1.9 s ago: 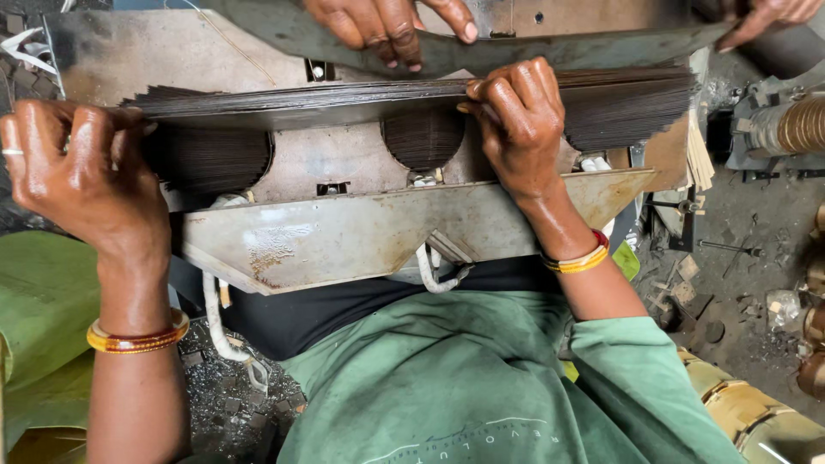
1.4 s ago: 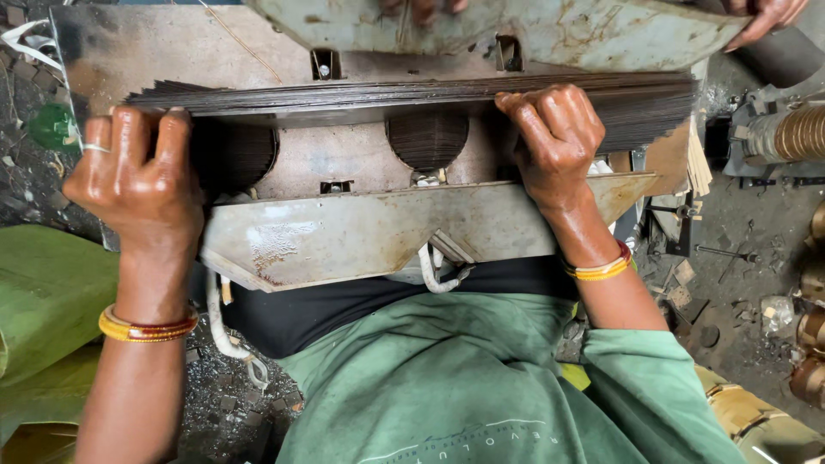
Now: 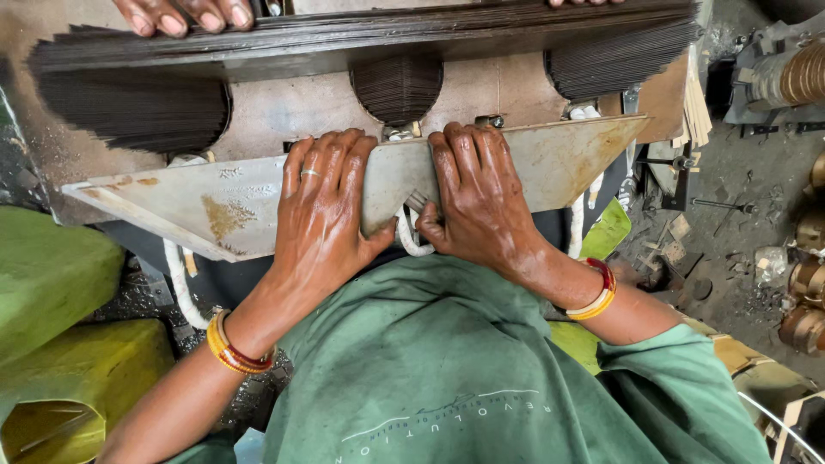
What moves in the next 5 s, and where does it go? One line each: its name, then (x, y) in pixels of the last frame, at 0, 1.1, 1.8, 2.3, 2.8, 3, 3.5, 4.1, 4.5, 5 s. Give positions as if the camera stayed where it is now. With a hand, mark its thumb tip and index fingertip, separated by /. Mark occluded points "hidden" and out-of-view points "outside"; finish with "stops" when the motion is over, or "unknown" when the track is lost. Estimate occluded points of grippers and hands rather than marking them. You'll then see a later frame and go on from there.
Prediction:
notched trapezoid steel lamination sheet: (393, 174) (440, 69) (410, 52) (401, 53) hidden hidden hidden hidden hidden hidden
left hand: (390, 224)/(368, 142) (412, 41)/outside (361, 61)/(356, 52) (344, 72)/outside (319, 72)/outside (351, 127)/(344, 19) (388, 223)/(367, 138) (393, 231)/(366, 136) (394, 224)/(371, 140) (396, 233)/(378, 151)

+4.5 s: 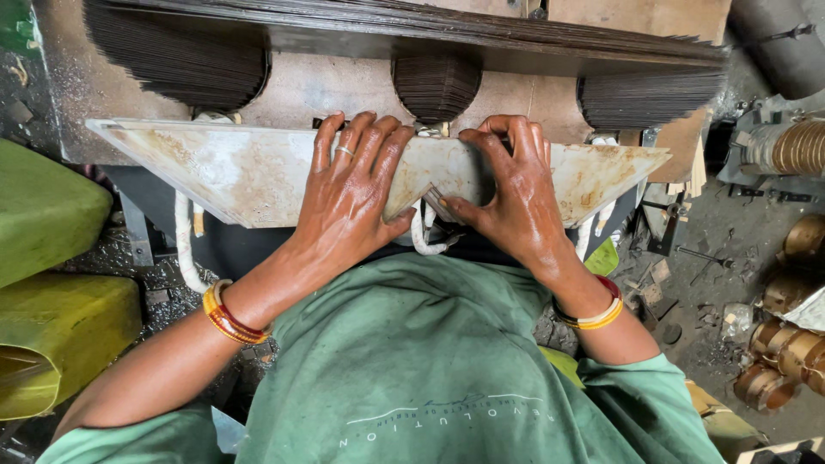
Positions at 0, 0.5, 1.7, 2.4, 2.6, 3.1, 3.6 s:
notched trapezoid steel lamination sheet: (415, 165) (424, 168) (330, 16) (365, 43) (374, 42) hidden hidden
left hand: (408, 214)/(405, 128) (410, 222)/(410, 139) outside (75, 54)/(76, 38) (113, 43)/(121, 33) (337, 145)/(323, 65) (410, 216)/(407, 130)
right hand: (450, 205)/(465, 137) (453, 207)/(481, 147) (486, 77)/(504, 56) (511, 64)/(529, 44) (534, 75)/(528, 36) (508, 136)/(517, 95) (456, 212)/(471, 136)

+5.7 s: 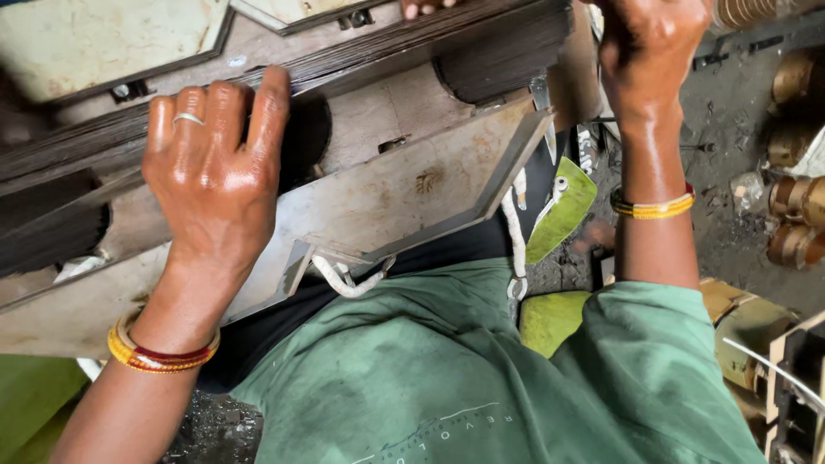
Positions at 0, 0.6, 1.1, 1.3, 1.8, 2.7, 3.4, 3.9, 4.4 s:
notched trapezoid steel lamination sheet: (294, 103) (262, 105) (252, 109) (254, 109) (250, 108) hidden hidden hidden hidden
notched trapezoid steel lamination sheet: (303, 217) (303, 217) (303, 217) (303, 217) (303, 217) (289, 221) (301, 212) (302, 224) (198, 231)
left hand: (253, 116)/(270, 77) (205, 126)/(193, 117) (69, 193)/(65, 177) (67, 189)/(63, 186) (64, 173)/(63, 182) (305, 273)/(236, 206) (307, 266)/(241, 199) (299, 260)/(265, 225) (41, 302)/(12, 290)
right hand: (626, 19)/outside (564, 39)/(560, 5) (551, 36)/(529, 15) (544, 42)/(520, 25) (545, 44)/(517, 23) (351, 244)/(331, 172) (355, 246)/(330, 171) (370, 240)/(383, 188) (416, 178)/(406, 185)

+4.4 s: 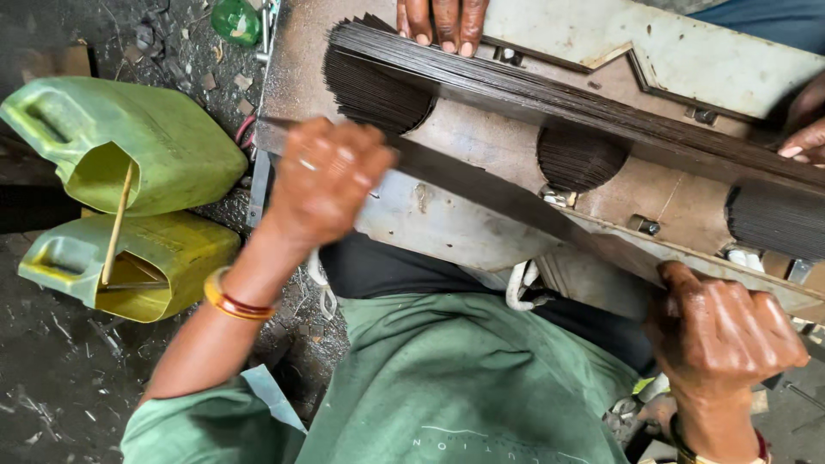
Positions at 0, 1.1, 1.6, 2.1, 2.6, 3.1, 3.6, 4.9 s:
notched trapezoid steel lamination sheet: (490, 191) (521, 99) (521, 113) (526, 117) hidden hidden hidden hidden
notched trapezoid steel lamination sheet: (496, 236) (496, 236) (496, 236) (496, 236) (496, 236) (558, 241) (570, 245) (651, 177)
left hand: (380, 166)/(389, 150) (277, 34)/(287, 25) (298, 75)/(293, 64) (388, 95)/(398, 35) (490, 116)/(566, 100) (504, 284)/(550, 190) (504, 269)/(537, 206) (650, 162)/(737, 150)
right hand: (681, 272)/(668, 271) (637, 169)/(657, 156) (673, 167)/(699, 156) (672, 176)/(742, 129) (671, 193)/(750, 112) (567, 279)/(612, 219) (561, 272)/(622, 235) outside

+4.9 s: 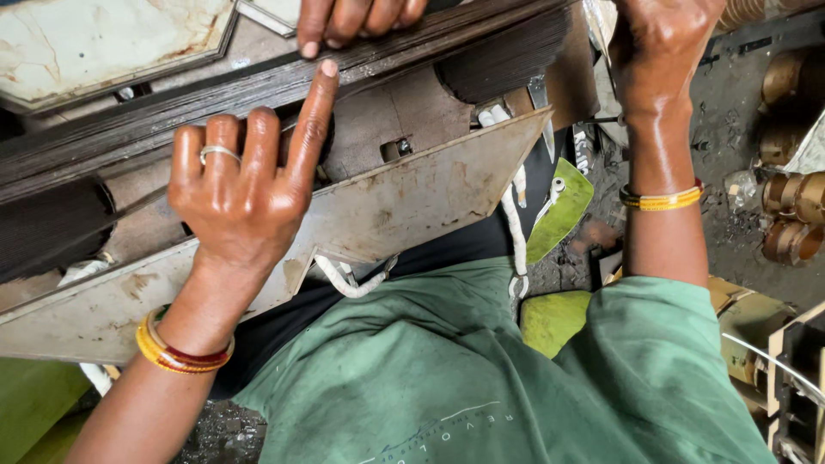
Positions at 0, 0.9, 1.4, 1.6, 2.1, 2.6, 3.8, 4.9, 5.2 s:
notched trapezoid steel lamination sheet: (290, 122) (263, 104) (246, 112) hidden hidden hidden hidden hidden hidden
notched trapezoid steel lamination sheet: (316, 226) (316, 226) (316, 226) (316, 226) (316, 226) (316, 226) (306, 213) (286, 224) (210, 231)
left hand: (277, 110)/(318, 52) (210, 118)/(194, 109) (221, 143)/(169, 40) (220, 148)/(180, 46) (198, 155)/(138, 90) (203, 145)/(155, 33) (305, 261)/(251, 187) (281, 262)/(276, 251) (24, 303)/(5, 292)
right hand: (639, 19)/(631, 17) (564, 18)/outside (434, 97)/outside (422, 89)/outside (403, 68)/outside (400, 102)/outside (349, 242)/(342, 166) (387, 215)/(394, 180) (412, 188)/(410, 186)

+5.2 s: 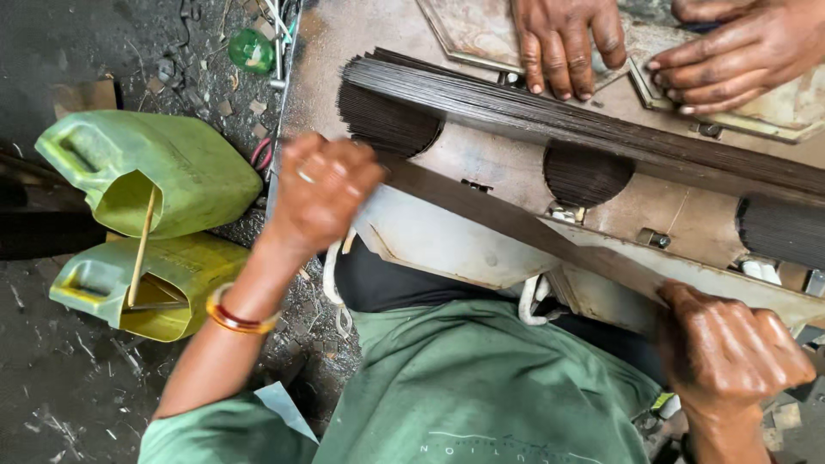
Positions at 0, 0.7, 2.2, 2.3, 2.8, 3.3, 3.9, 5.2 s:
notched trapezoid steel lamination sheet: (509, 219) (555, 140) (536, 135) (535, 136) (534, 145) hidden hidden hidden
notched trapezoid steel lamination sheet: (522, 253) (522, 253) (522, 253) (522, 253) (522, 253) (522, 253) (546, 253) (613, 173)
left hand: (373, 182)/(380, 170) (310, 71)/(305, 68) (328, 111)/(312, 106) (328, 109)/(313, 103) (356, 95)/(350, 106) (439, 136)/(459, 112) (514, 279)/(541, 238) (630, 174)/(688, 159)
right hand: (671, 294)/(670, 291) (656, 191)/(683, 201) (679, 171)/(705, 175) (686, 181)/(706, 173) (692, 193)/(705, 165) (701, 233)/(712, 205) (583, 292)/(634, 262) outside

